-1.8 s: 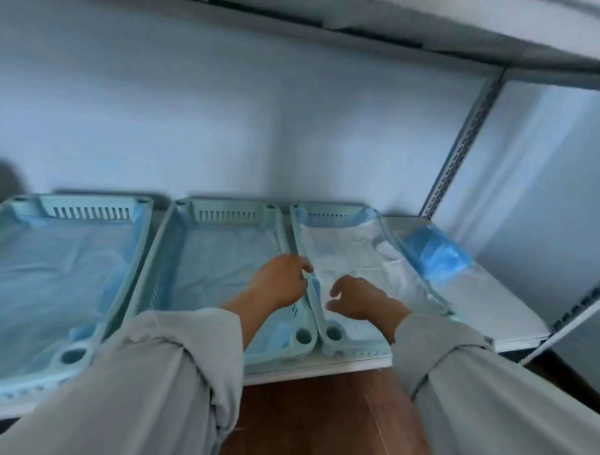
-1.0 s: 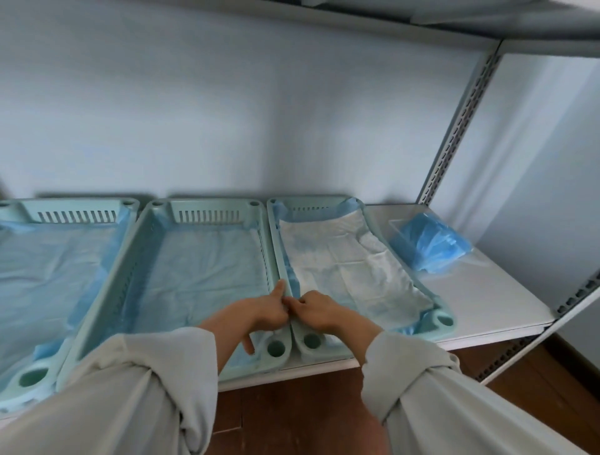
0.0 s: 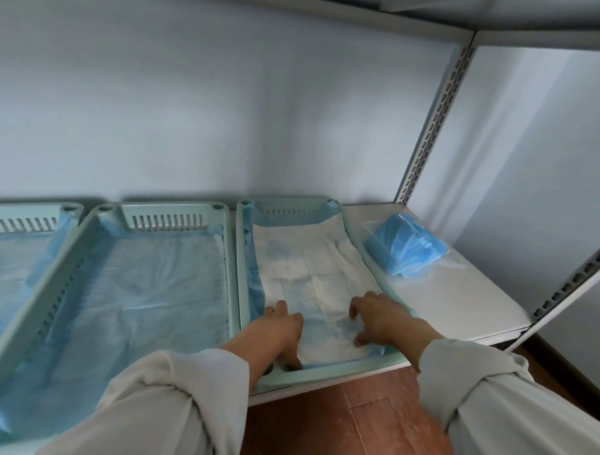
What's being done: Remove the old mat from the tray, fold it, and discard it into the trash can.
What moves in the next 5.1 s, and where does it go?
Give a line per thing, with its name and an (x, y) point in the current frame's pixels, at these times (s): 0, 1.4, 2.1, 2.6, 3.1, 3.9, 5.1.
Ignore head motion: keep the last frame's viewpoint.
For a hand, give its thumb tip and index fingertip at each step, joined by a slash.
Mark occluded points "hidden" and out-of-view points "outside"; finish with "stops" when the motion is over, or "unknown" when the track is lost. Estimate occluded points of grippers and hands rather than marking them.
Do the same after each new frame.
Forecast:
blue and white disposable mat: (311, 281) (318, 277) (328, 258) (227, 292) (284, 250) (287, 260) (290, 296)
left hand: (298, 365)/(297, 325) (271, 299)/(282, 286) (268, 201)/(266, 204) (182, 218)/(173, 216) (238, 177)/(236, 183) (240, 204)/(238, 203) (237, 283)/(230, 293)
right hand: (352, 342)/(349, 312) (364, 286)/(371, 281) (365, 248)/(369, 266) (280, 309)/(285, 303) (351, 250)/(350, 255) (341, 260)/(338, 266) (348, 319)/(356, 322)

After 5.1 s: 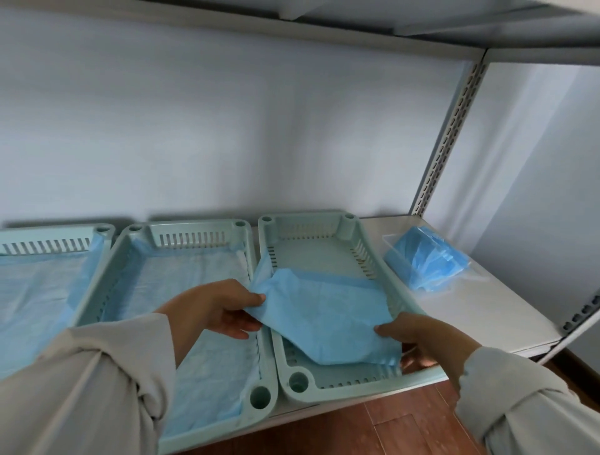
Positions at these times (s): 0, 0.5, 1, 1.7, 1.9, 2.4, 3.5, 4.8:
blue and white disposable mat: (326, 316) (317, 297) (294, 205) (287, 319) (285, 322) (277, 320) (261, 299) (290, 336)
left hand: (266, 300)/(258, 311) (253, 267)/(247, 271) (196, 186)/(204, 159) (230, 316)/(231, 318) (228, 308)/(220, 319) (226, 285)/(225, 278) (259, 267)/(278, 271) (237, 283)/(235, 279)
right hand: (374, 335)/(382, 338) (371, 319)/(381, 330) (376, 206)/(380, 199) (374, 322)/(372, 315) (372, 319)/(360, 312) (375, 323)/(364, 313) (302, 273)/(318, 270) (320, 258)/(321, 264)

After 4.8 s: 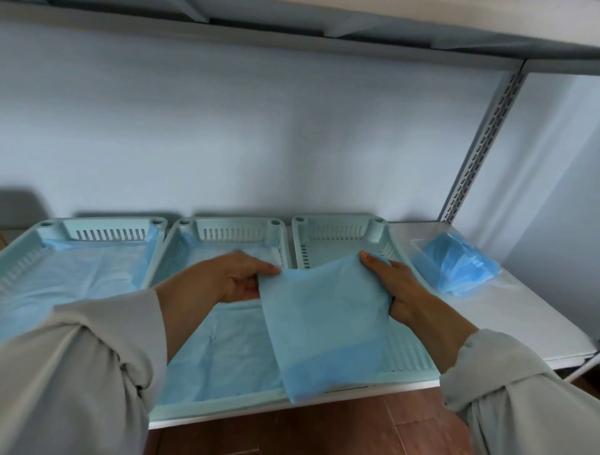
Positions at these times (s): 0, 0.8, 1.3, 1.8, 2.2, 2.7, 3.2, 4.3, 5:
blue and white disposable mat: (326, 324) (326, 234) (313, 317) (315, 310) (294, 294) (322, 278) (310, 285) (305, 237) (309, 314)
left hand: (282, 272)/(279, 270) (273, 230)/(268, 222) (276, 313)/(259, 325) (285, 310)/(268, 305) (284, 296)/(267, 251) (309, 266)/(297, 268) (292, 258)/(291, 260) (278, 239)/(280, 248) (288, 314)/(273, 304)
right hand: (356, 255)/(356, 262) (376, 235)/(380, 241) (354, 325)/(367, 331) (357, 308)/(364, 303) (294, 347)/(302, 285) (342, 256)/(327, 252) (337, 289)/(334, 266) (344, 241)/(345, 240) (336, 332)/(342, 331)

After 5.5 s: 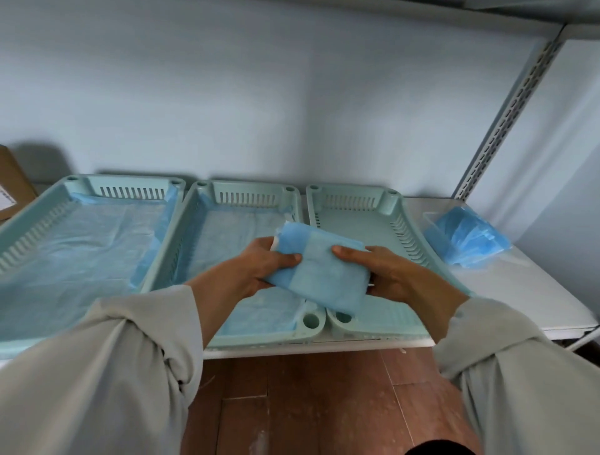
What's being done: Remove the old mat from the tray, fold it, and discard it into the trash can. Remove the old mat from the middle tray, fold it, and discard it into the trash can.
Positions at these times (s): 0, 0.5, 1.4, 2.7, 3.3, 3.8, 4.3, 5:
blue and white disposable mat: (321, 267) (295, 294) (80, 361) (162, 397) (183, 411) (203, 423) (200, 446) (200, 446)
trash can with black liner: hidden outside outside outside outside (194, 453) (197, 451) (188, 420)
left hand: (302, 259)/(298, 249) (275, 273)/(271, 265) outside outside (171, 441)/(166, 430) (165, 427)/(162, 438) (177, 413)/(181, 409) (241, 268)/(252, 277)
right hand: (331, 252)/(333, 256) (288, 286)/(295, 278) (91, 346)/(108, 328) (169, 385)/(181, 361) (202, 396)/(204, 389) (219, 416)/(218, 404) (229, 399)/(236, 389) (280, 279)/(272, 280)

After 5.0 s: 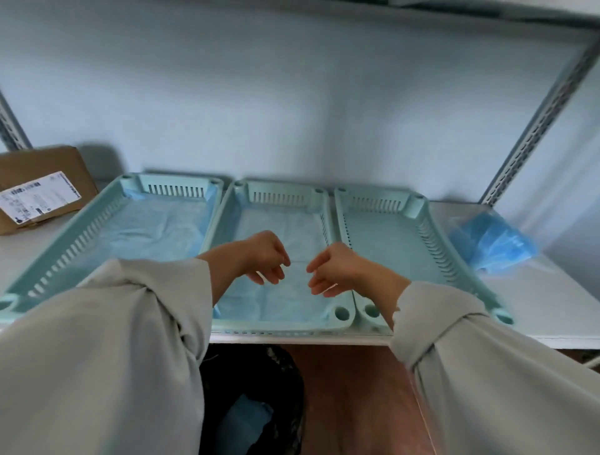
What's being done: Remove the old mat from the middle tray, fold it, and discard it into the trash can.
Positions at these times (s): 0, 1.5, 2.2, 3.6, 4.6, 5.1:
blue disposable mat: (277, 258) (270, 243) (269, 298) (279, 273) (268, 272) (271, 250)
left hand: (281, 259)/(291, 268) (225, 252)/(222, 247) (220, 289)/(220, 291) (242, 245)/(239, 205) (230, 229)/(232, 196) (219, 219)/(232, 183)
right hand: (316, 271)/(308, 272) (318, 237)/(325, 238) (328, 310)/(332, 305) (321, 261)/(321, 263) (308, 291)/(320, 279) (331, 240)/(332, 241)

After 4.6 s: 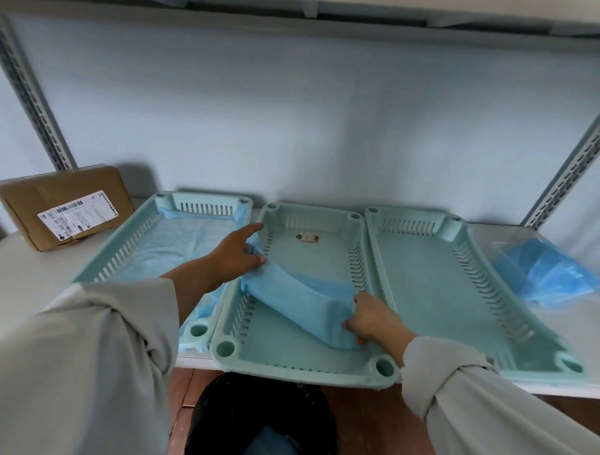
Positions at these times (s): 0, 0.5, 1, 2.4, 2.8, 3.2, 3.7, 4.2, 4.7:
blue disposable mat: (300, 300) (307, 279) (310, 285) (316, 297) (324, 243) (306, 288) (287, 295) (346, 284) (361, 282)
left hand: (265, 256)/(267, 221) (254, 246)/(268, 208) (248, 238)/(252, 214) (246, 248)/(257, 240) (244, 164)/(247, 176) (262, 181)/(264, 198) (314, 195)/(295, 220) (266, 229)/(292, 285) (328, 268)/(326, 279)
right hand: (343, 323)/(354, 309) (371, 271)/(373, 272) (411, 273)/(405, 261) (405, 282)/(410, 274) (421, 222)/(422, 229) (394, 265)/(393, 262) (329, 269)/(333, 253) (380, 218)/(362, 226) (385, 240)/(372, 248)

